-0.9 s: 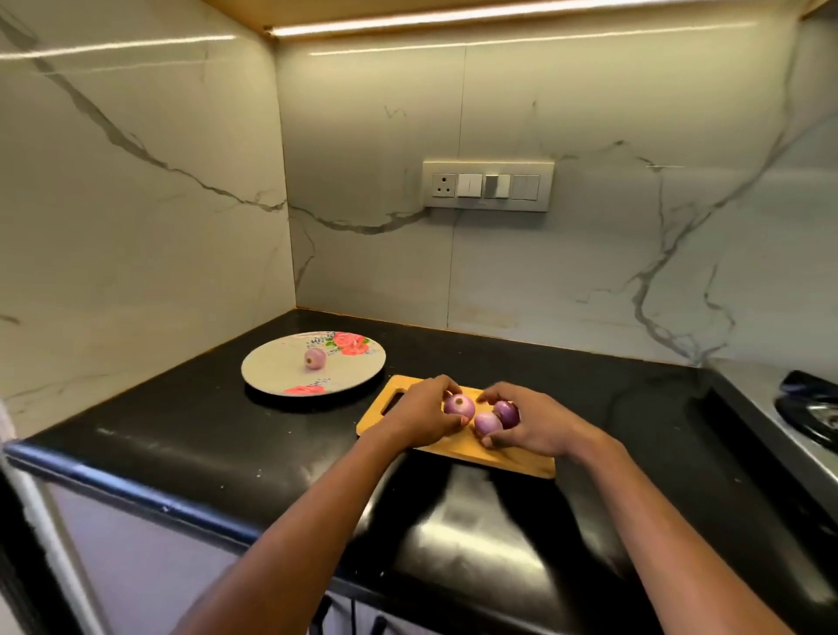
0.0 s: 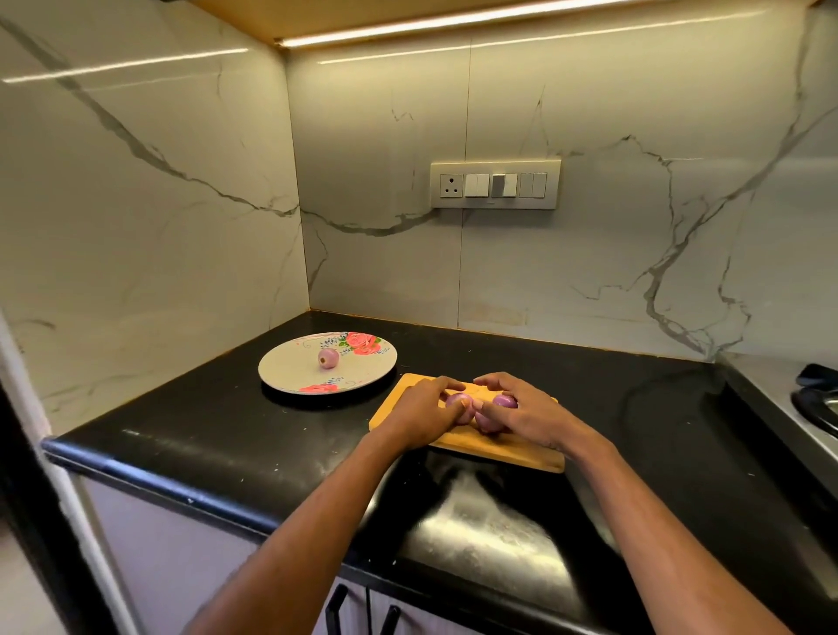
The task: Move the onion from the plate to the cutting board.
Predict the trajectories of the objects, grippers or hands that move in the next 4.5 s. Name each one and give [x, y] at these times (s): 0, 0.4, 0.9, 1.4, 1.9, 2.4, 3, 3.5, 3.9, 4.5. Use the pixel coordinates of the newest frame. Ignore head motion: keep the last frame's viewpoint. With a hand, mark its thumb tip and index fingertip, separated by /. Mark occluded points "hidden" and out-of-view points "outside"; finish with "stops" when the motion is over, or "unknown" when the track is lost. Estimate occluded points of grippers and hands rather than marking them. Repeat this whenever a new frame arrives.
small pale pink onion: [327, 357] [327, 357] [321, 353] [331, 349] [447, 354] [460, 373] [476, 397] [464, 393] stops
left hand: [469, 399]/[464, 382] [419, 376]/[423, 362] [295, 364]/[295, 350] [310, 370]/[312, 355] [411, 368]/[412, 354] [463, 396]/[465, 385] [464, 432]/[467, 385] [460, 431]/[458, 384] [460, 427]/[456, 384] [468, 414]/[458, 387]
right hand: [473, 405]/[473, 381] [450, 371]/[450, 359] [317, 362]/[314, 339] [329, 358]/[326, 338] [437, 366]/[443, 347] [476, 382]/[473, 385] [484, 437]/[484, 393] [487, 428]/[470, 384] [483, 430]/[477, 386] [474, 405]/[481, 381]

